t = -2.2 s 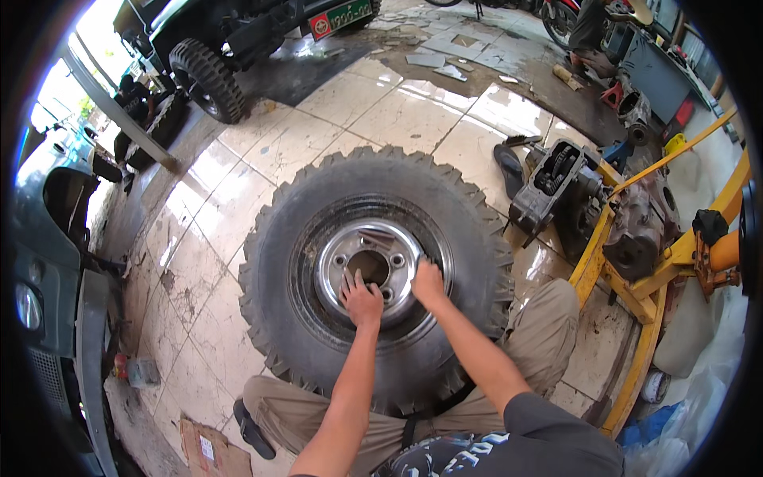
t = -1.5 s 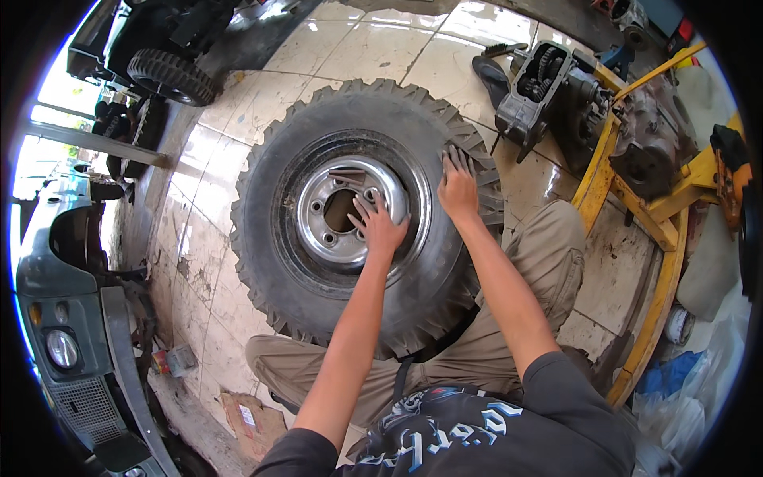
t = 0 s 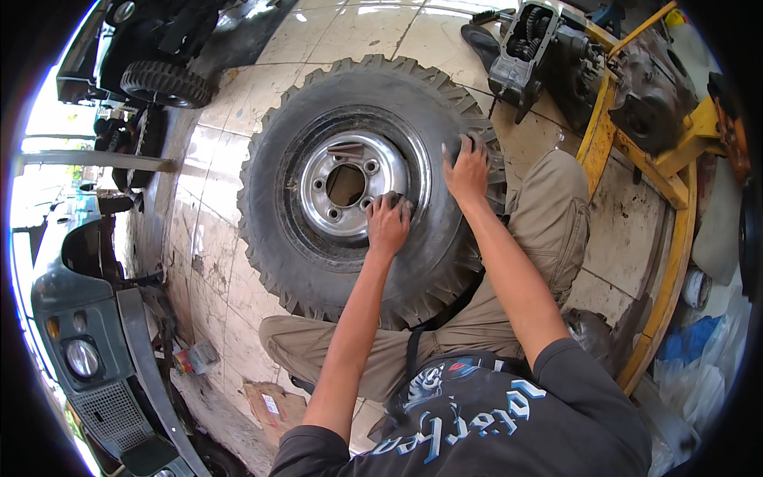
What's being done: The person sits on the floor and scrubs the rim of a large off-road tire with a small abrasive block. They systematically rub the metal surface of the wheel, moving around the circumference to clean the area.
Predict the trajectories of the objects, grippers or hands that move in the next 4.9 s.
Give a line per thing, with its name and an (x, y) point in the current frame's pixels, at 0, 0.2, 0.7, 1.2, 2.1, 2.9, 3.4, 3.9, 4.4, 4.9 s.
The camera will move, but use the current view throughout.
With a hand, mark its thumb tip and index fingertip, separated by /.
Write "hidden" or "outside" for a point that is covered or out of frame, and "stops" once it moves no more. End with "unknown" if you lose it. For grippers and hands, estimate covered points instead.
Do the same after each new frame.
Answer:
left hand: (406, 210)/(403, 200) (402, 211)/(399, 199) (408, 188)/(371, 154) unknown

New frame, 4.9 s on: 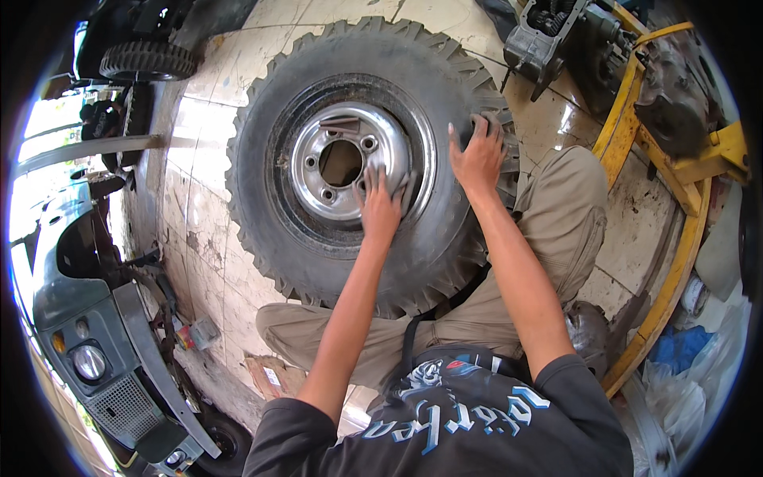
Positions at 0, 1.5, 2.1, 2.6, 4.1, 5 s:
dark gray abrasive pad: (402, 187) (407, 172) (410, 169) (413, 161) stops
left hand: (398, 190)/(377, 165) (404, 180)/(377, 155) (407, 177)/(367, 156) stops

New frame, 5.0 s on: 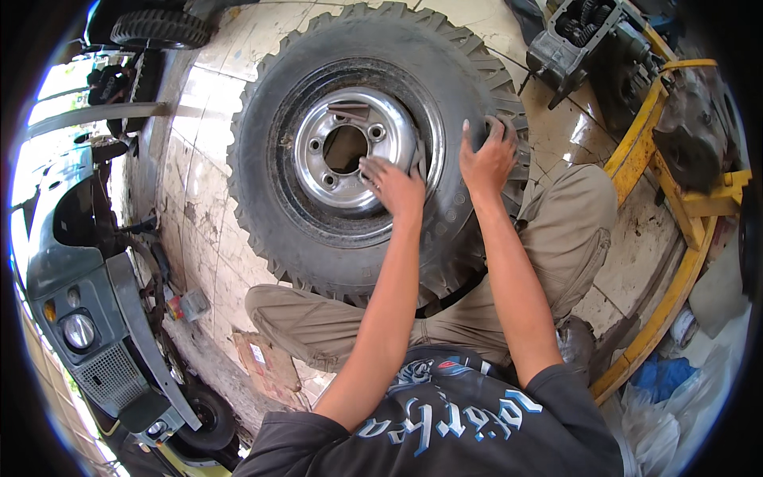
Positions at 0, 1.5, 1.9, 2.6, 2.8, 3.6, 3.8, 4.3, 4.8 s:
dark gray abrasive pad: (418, 159) (418, 161) (415, 164) (410, 132) (417, 165) (416, 149) (417, 151) (411, 132) (408, 129)
left hand: (413, 168)/(366, 156) (412, 166)/(365, 155) (410, 168)/(365, 154) (408, 144)/(361, 131) (412, 169)/(364, 155) (411, 162)/(364, 148) (413, 155)/(365, 140) (411, 145)/(364, 132) (408, 142)/(364, 129)

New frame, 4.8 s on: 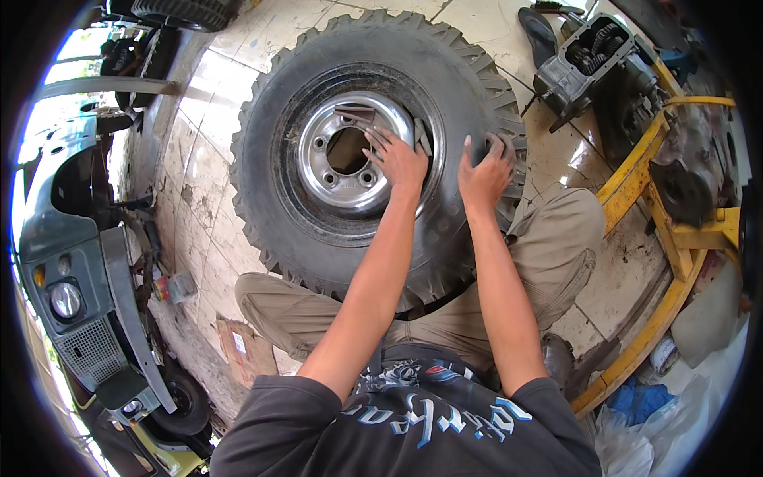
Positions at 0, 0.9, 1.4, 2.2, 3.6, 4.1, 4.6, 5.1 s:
dark gray abrasive pad: (421, 136) (418, 138) (424, 156) (477, 150) (483, 149) (442, 139) (428, 134) (417, 150)
left hand: (418, 148)/(379, 130) (416, 148)/(383, 128) (414, 160)/(394, 135) (418, 184)/(419, 163) (393, 202)/(410, 182) (378, 202)/(373, 183) (378, 206)/(369, 183) (381, 154)/(359, 141)
right hand: (471, 143)/(493, 137) (469, 143)/(492, 136) (471, 144)/(493, 138) (476, 143)/(474, 144) (497, 136)/(499, 138) (436, 141)/(449, 136) (426, 142)/(430, 133) (405, 155)/(425, 137)

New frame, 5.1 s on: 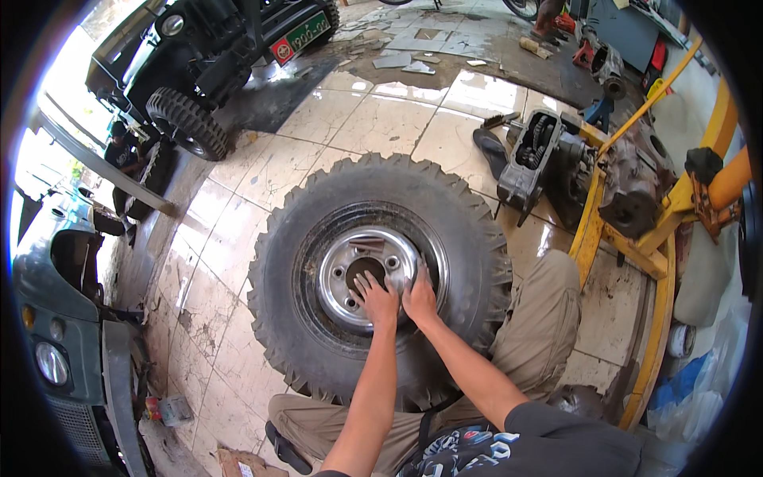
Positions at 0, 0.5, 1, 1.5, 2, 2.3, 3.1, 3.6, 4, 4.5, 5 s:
dark gray abrasive pad: (417, 272) (426, 273) (428, 262) (422, 272) (426, 264) (420, 270) (423, 266) (416, 259) (416, 251) (416, 275) (410, 284)
left hand: (387, 280)/(365, 272) (394, 280)/(387, 289) (395, 281)/(389, 291) (393, 283)/(388, 294) (394, 280)/(389, 290) (390, 282)/(384, 291) (392, 282)/(387, 292) (397, 282)/(392, 292) (396, 283)/(391, 292) (394, 287)/(388, 293) (392, 289)/(385, 295)
right hand: (408, 278)/(422, 260) (424, 280)/(431, 265) (426, 272)/(427, 260) (425, 275)/(424, 262) (425, 270)/(426, 255) (423, 270)/(422, 257) (420, 270)/(424, 255) (401, 266)/(425, 246) (399, 262)/(422, 240) (396, 283)/(421, 258) (392, 289)/(420, 265)

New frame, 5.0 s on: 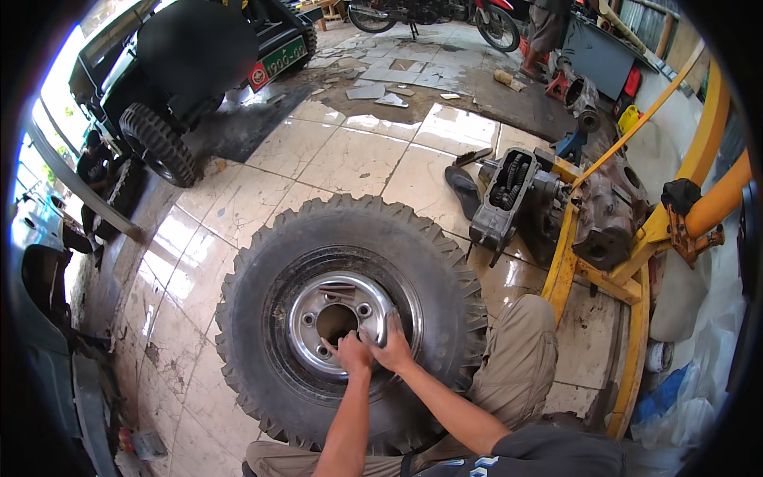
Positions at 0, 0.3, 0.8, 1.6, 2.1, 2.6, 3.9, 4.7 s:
dark gray abrasive pad: (384, 328) (387, 321) (388, 326) (382, 324) (386, 311) (386, 300) (388, 317) (389, 309)
right hand: (366, 334)/(394, 309) (368, 327)/(396, 303) (373, 324)/(397, 305) (373, 324)/(397, 304) (371, 313)/(394, 290) (372, 305)/(394, 284) (372, 321)/(395, 301) (373, 315)/(394, 295)

